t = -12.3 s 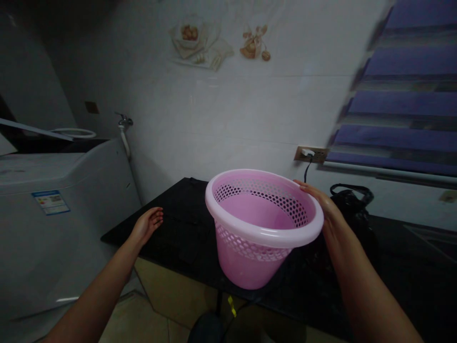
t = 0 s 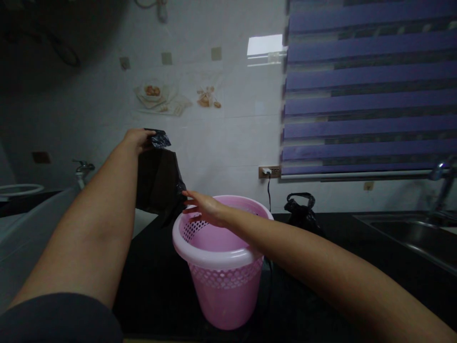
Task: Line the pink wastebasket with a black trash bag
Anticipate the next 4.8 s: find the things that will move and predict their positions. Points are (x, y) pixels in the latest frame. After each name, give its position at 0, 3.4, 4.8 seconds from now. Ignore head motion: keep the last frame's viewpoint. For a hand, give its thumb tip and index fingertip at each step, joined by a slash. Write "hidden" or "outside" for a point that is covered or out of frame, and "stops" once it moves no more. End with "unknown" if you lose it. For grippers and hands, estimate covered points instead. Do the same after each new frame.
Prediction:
black trash bag: (159, 181) (212, 182) (219, 193)
right hand: (185, 189)/(179, 194) (266, 163)/(258, 171) (273, 190)/(270, 190)

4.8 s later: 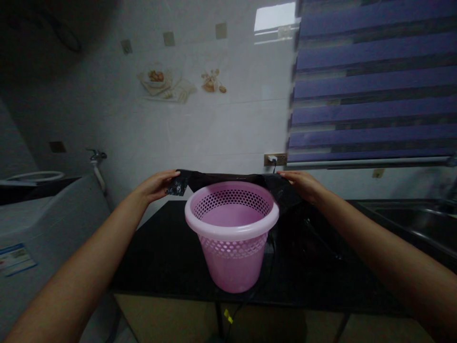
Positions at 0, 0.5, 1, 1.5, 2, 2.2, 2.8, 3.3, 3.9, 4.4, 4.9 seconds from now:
black trash bag: (227, 178) (228, 183) (228, 187) (227, 188) (225, 188) (225, 188) (226, 190) (226, 191) stops
left hand: (181, 176)/(182, 173) (181, 186)/(184, 183) (181, 199)/(183, 195) (180, 210)/(185, 204) (178, 217)/(183, 209) (178, 221)/(182, 212) (176, 225)/(177, 217) (175, 230)/(173, 225) (176, 234)/(178, 223) (178, 238)/(180, 226) (177, 240)/(178, 230)
right hand: (279, 175)/(276, 175) (280, 185)/(276, 180) (278, 194)/(274, 188) (278, 198)/(276, 190) (279, 204)/(278, 194) (279, 204)/(279, 195) (280, 207)/(280, 198) (281, 210)/(282, 201) (282, 213)/(281, 203) (284, 216)/(283, 206) (286, 217)/(285, 207)

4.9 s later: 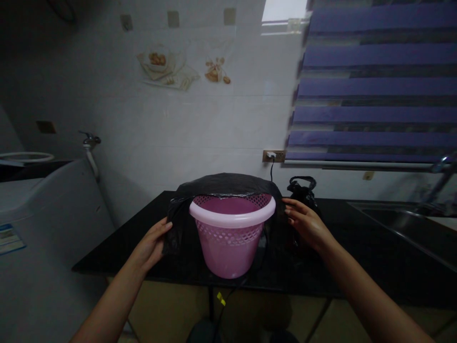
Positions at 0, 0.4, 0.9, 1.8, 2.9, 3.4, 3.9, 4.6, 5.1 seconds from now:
black trash bag: (228, 184) (228, 185) (229, 186) (228, 188) (228, 191) (229, 192) (229, 194) stops
left hand: (176, 225)/(177, 216) (177, 228)/(176, 220) (178, 233)/(176, 225) (173, 242)/(172, 232) (172, 248)/(172, 239) (170, 253)/(174, 237) (171, 255)/(175, 238) stops
right hand: (283, 209)/(282, 200) (284, 211)/(284, 203) (286, 213)/(285, 205) (287, 222)/(285, 213) (287, 231)/(288, 221) (289, 234)/(290, 224) (291, 236)/(291, 226) stops

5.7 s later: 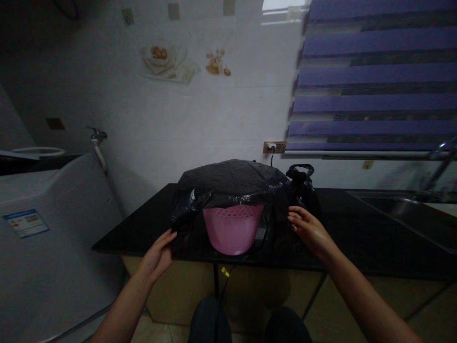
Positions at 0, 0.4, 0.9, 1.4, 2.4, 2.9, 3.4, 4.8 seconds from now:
black trash bag: (231, 181) (231, 182) (231, 183) (226, 186) (219, 187) (222, 186) (222, 186) (221, 191)
left hand: (179, 235)/(181, 225) (178, 236)/(179, 227) (178, 239)/(180, 230) (178, 242)/(181, 231) (174, 242)/(176, 238) (174, 223)/(176, 221) (179, 210)/(181, 208) (183, 207)/(181, 207)
right hand: (287, 216)/(290, 209) (289, 217)/(290, 210) (296, 212)/(299, 208) (259, 197)/(257, 196) (237, 197)/(234, 195) stops

